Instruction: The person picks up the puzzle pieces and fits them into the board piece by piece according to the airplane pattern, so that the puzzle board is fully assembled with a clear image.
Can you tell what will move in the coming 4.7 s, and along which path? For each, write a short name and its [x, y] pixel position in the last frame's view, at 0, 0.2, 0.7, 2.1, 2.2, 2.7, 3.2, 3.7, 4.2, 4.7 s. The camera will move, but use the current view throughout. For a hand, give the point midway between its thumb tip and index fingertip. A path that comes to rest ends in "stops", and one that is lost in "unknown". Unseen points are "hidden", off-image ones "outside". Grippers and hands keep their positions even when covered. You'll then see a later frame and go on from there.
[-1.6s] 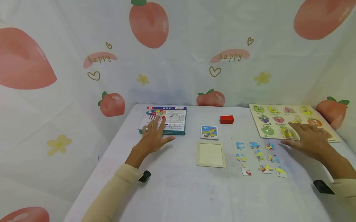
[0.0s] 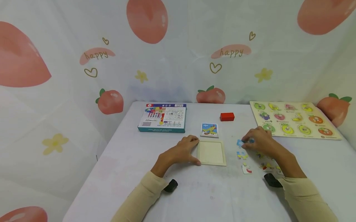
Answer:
blue sky corner puzzle piece: [240, 143] [241, 143] [231, 143] [203, 145] stops
right hand: [241, 145] [241, 145] [232, 145] [203, 147] [203, 146] [203, 145] [217, 143] [241, 143] [255, 144] [255, 144]

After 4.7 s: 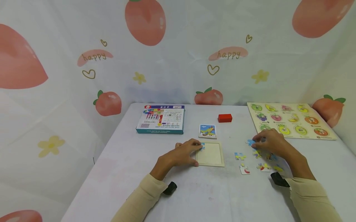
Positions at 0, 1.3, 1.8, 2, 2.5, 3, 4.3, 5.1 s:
blue sky edge puzzle piece: [251, 142] [227, 144] [211, 145] stops
right hand: [252, 144] [227, 146] [212, 147] stops

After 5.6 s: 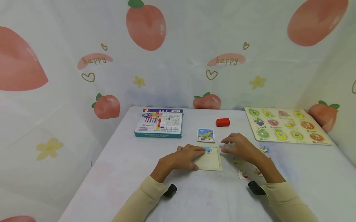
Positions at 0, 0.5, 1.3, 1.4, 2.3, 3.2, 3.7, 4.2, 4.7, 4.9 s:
blue puzzle piece with red airplane tail: [265, 150] [265, 150] [265, 149] [265, 149] [262, 147] [230, 147] [217, 149] [214, 150] stops
right hand: [221, 148] [252, 149] [267, 151] [267, 151] [264, 150] [231, 148] [218, 151] [214, 152] stops

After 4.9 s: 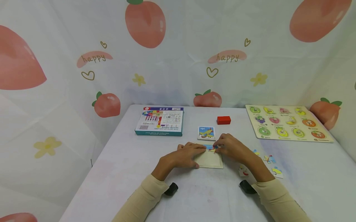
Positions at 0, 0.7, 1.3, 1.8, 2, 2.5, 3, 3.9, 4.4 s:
blue and yellow edge puzzle piece: [238, 158] [238, 158] [238, 158] [238, 158] [238, 158] [238, 158] [234, 156] [204, 156] [200, 156]
right hand: [213, 151] [214, 150] [219, 150] [238, 162] [239, 162] [239, 163] [236, 160] [205, 158] [201, 158]

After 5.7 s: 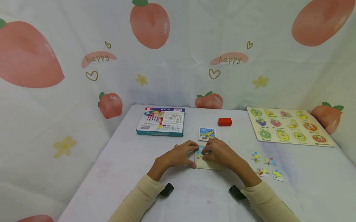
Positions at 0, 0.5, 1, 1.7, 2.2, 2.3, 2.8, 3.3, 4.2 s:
right hand: [201, 158] [201, 158] [202, 158] [217, 154] [245, 157] [249, 158] [258, 159] [256, 160] [253, 160]

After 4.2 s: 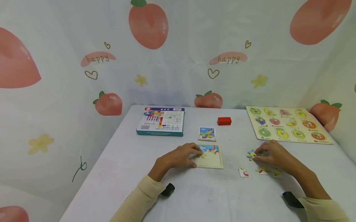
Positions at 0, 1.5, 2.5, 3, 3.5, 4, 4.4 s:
yellow airplane body puzzle piece: [252, 155] [208, 154] [207, 154] [206, 154] [209, 155] stops
right hand: [253, 158] [210, 157] [207, 157] [207, 158] [208, 156] [221, 154] [250, 155]

